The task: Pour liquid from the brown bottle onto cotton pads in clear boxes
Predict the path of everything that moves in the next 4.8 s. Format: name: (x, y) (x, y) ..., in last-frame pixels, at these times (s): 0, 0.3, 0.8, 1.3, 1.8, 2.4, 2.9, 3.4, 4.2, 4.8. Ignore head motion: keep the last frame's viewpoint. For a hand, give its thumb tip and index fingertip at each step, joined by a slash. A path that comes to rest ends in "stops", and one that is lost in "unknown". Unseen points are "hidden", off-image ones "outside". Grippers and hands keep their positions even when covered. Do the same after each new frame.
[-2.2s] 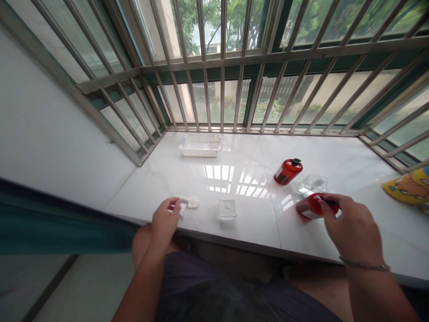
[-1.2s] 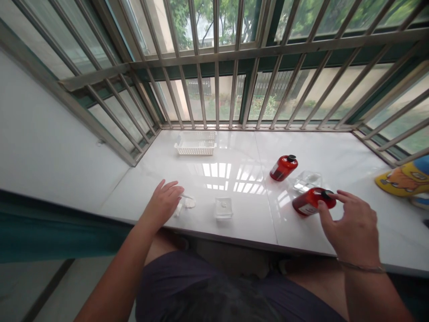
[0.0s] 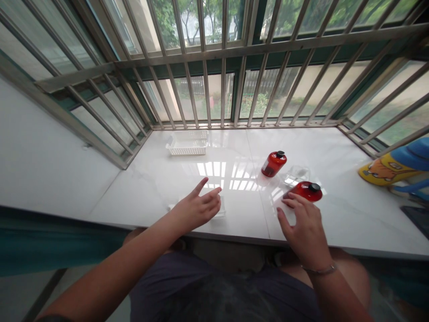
brown bottle with black cap: (304, 192) (304, 192) (304, 192) (304, 192) (304, 192) (304, 192) (304, 192) (304, 192) (300, 195) (315, 196)
clear square box: (220, 207) (219, 207) (217, 207) (219, 208) (220, 208) (221, 208) (219, 207) (218, 207) (219, 206) (263, 194)
left hand: (212, 206)/(220, 207) (215, 216)/(227, 216) (220, 215)/(213, 193) (222, 213)/(217, 197) (224, 216)/(217, 197) (224, 216)/(217, 196) (223, 213)/(217, 197) (220, 212)/(217, 196) (222, 213)/(216, 196) (270, 205)/(263, 185)
right hand: (280, 210)/(283, 201) (256, 218)/(256, 210) (223, 211)/(227, 198) (221, 208)/(229, 192) (230, 214)/(233, 198) (229, 215)/(232, 200) (219, 205)/(226, 196) (219, 205)/(225, 204) (305, 188)/(312, 180) (326, 190)/(326, 186)

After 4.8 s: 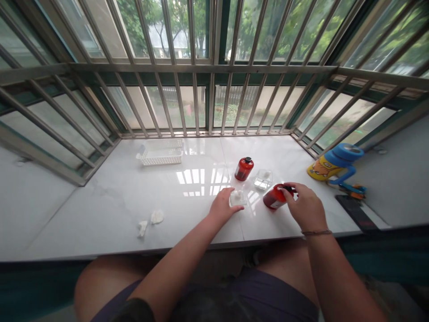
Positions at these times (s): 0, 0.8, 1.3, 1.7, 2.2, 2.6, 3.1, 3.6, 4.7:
brown bottle with black cap: (277, 196) (290, 178) (230, 196) (232, 193) (246, 192) (249, 194) stops
brown bottle with black cap: (244, 169) (244, 169) (244, 169) (244, 169) (244, 169) (244, 169) (246, 165) (208, 165) (173, 198)
clear square box: (237, 199) (254, 196) (254, 197) (254, 198) (272, 196) stops
clear square box: (263, 181) (263, 181) (263, 181) (263, 181) (263, 181) (263, 181) (264, 178) (257, 164) (208, 205)
left hand: (243, 209)/(236, 190) (258, 208)/(246, 184) (236, 205)/(229, 187) (241, 204)/(230, 187) (255, 204)/(245, 184) (245, 190)/(235, 177) (254, 173)/(245, 156) (215, 167)/(206, 155) (146, 254)/(149, 250)
right hand: (284, 190)/(284, 186) (300, 183)/(303, 176) (241, 197)/(237, 191) (258, 189)/(266, 184) (280, 188)/(289, 184) (278, 178)/(283, 173) (267, 173)/(266, 168) (261, 160)/(260, 153) (244, 183)/(244, 177)

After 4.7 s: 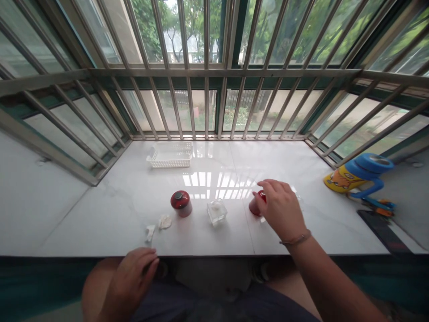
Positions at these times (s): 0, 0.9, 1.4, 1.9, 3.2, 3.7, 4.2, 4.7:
brown bottle with black cap: (257, 205) (253, 175) stops
clear square box: (287, 207) (287, 207) (286, 206) (278, 193) (272, 188) stops
clear square box: (217, 212) (217, 212) (217, 212) (217, 212) (222, 232) (221, 227) stops
left hand: (153, 262)/(156, 258) (133, 302)/(134, 288) unknown
right hand: (256, 192)/(257, 186) (258, 168)/(257, 167) (294, 199)/(296, 194) (284, 183)/(287, 176) (221, 226)/(223, 216) (222, 225)/(225, 219) (222, 230)/(229, 212) (225, 231)/(230, 211)

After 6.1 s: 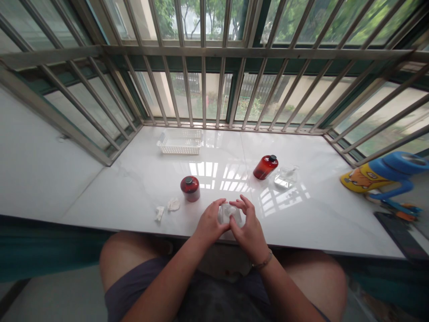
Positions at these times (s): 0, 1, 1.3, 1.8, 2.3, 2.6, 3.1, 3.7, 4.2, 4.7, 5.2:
small white pump insert: hidden hidden hidden (230, 211) (240, 210) (243, 210) (241, 209) (239, 210) (245, 209) (242, 210) (240, 211)
left hand: (230, 222)/(226, 201) (230, 223)/(226, 202) (231, 223)/(226, 202) (231, 223)/(226, 202) (235, 227)/(226, 200) (224, 233)/(216, 209) (142, 248)/(135, 240) (131, 230)/(115, 236) stops
right hand: (232, 216)/(241, 196) (231, 215)/(240, 195) (229, 216)/(246, 194) (229, 214)/(247, 193) (241, 215)/(250, 202) (243, 216)/(255, 203) (241, 212)/(253, 198) (238, 213)/(256, 193) (244, 213)/(268, 193) (241, 214)/(262, 192) (240, 213)/(260, 191)

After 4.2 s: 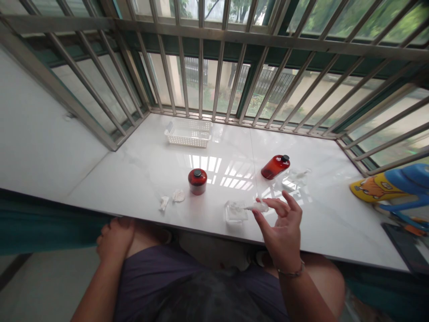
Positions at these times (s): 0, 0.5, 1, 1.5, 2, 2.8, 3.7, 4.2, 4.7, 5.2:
brown bottle with black cap: (197, 182) (197, 182) (197, 182) (197, 182) (197, 182) (197, 182) (197, 182) (196, 182) (207, 225) (215, 258)
small white pump insert: (257, 207) (252, 208) (250, 208) (260, 209) (253, 211) (197, 217) (183, 202) stops
left hand: (135, 216)/(118, 220) (135, 215)/(118, 220) (134, 215)/(118, 219) (135, 216)/(118, 219) (134, 215)/(117, 219) (133, 217)/(118, 222) (132, 218)/(119, 221) (132, 219)/(118, 222) (132, 226)/(125, 216) (217, 275)/(218, 243)
right hand: (255, 211)/(283, 193) (251, 211)/(275, 192) (249, 210)/(272, 191) (259, 213)/(283, 197) (250, 214)/(273, 196) (199, 223)/(198, 209) (190, 200)/(187, 197) (194, 176)/(195, 166) (217, 229)/(224, 216) (220, 277)/(222, 270)

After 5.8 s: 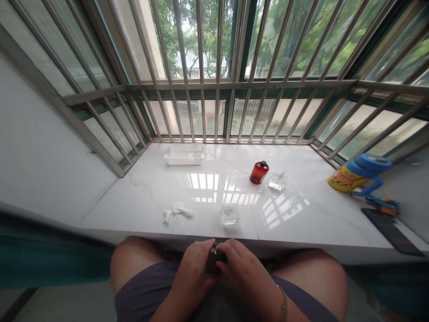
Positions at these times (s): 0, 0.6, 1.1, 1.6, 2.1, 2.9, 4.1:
left hand: (212, 270)/(215, 244) (215, 275)/(219, 247) (214, 281)/(218, 250) (212, 276)/(214, 245) (212, 276)/(212, 243) (215, 280)/(215, 245) (217, 287)/(216, 246)
right hand: (224, 266)/(213, 256) (224, 267)/(219, 268) (222, 272)/(209, 258) (219, 264)/(209, 250) (215, 264)/(207, 245) (221, 263)/(208, 250) (221, 269)/(206, 257)

